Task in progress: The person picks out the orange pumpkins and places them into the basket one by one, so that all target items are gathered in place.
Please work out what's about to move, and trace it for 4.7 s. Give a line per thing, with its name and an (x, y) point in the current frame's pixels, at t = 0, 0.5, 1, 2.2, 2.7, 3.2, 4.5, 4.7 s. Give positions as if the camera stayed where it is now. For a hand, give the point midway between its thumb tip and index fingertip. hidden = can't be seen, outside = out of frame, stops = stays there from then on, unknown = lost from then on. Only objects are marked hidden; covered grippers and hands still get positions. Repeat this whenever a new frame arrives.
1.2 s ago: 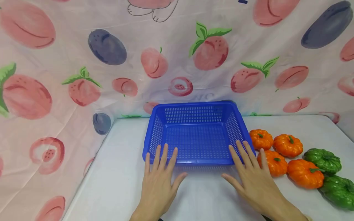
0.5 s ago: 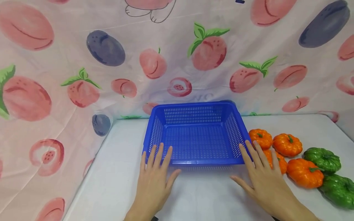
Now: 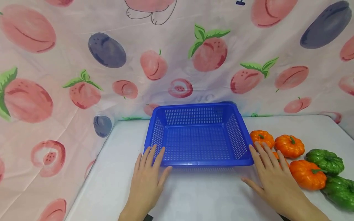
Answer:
small orange pumpkin: (275, 162) (275, 162) (275, 162) (275, 162) (275, 162) (271, 163) (270, 156) (271, 152)
left hand: (168, 157) (160, 152) (154, 148) (149, 138) stops
right hand: (245, 161) (251, 161) (253, 161) (258, 163) (261, 165) (260, 165) (260, 157) (262, 154)

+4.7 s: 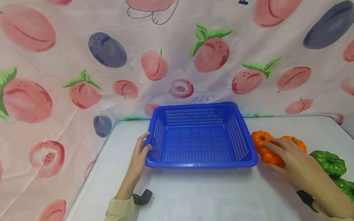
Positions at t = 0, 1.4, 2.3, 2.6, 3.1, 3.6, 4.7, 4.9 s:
small orange pumpkin: (274, 154) (261, 140) (244, 134) (238, 134) (233, 132) (226, 130) (213, 129) (212, 128)
right hand: (263, 156) (251, 141) (234, 136) (230, 135) (225, 133) (219, 132) (207, 130) (206, 130)

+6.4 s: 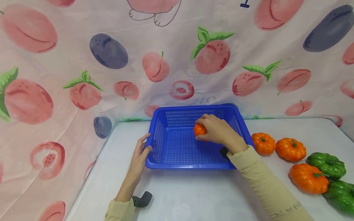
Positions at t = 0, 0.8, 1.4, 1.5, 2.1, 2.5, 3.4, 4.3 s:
small orange pumpkin: (203, 131) (196, 130) (192, 128) (191, 128) (189, 128) (187, 128) (185, 130) (186, 131)
right hand: (196, 132) (189, 130) (185, 128) (185, 128) (182, 128) (181, 128) (181, 126) (183, 124)

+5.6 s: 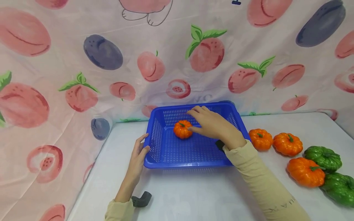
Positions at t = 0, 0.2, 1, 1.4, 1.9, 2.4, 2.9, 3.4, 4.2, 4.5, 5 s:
right hand: (189, 122) (191, 122) (205, 124) (211, 125) (219, 124) (226, 125) (232, 125) (238, 127) (245, 127) (247, 127) (250, 128)

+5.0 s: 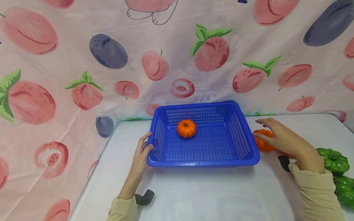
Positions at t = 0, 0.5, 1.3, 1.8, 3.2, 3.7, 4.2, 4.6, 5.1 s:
small orange pumpkin: (264, 140) (264, 140) (264, 140) (263, 140) (259, 123) (259, 120) (257, 118) (252, 117) (246, 117)
right hand: (255, 128) (256, 131) (256, 135) (256, 134) (253, 120) (252, 117) (250, 116) (246, 114) (239, 114)

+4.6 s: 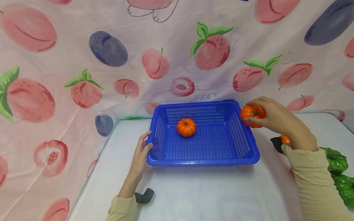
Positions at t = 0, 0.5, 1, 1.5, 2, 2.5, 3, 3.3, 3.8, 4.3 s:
small orange pumpkin: (253, 115) (247, 116) (238, 116) (231, 118) (224, 119) (220, 122) (217, 122) (213, 122) (209, 121) (208, 123)
right hand: (246, 113) (240, 113) (232, 113) (225, 116) (219, 117) (214, 119) (211, 120) (208, 120) (204, 120) (201, 121)

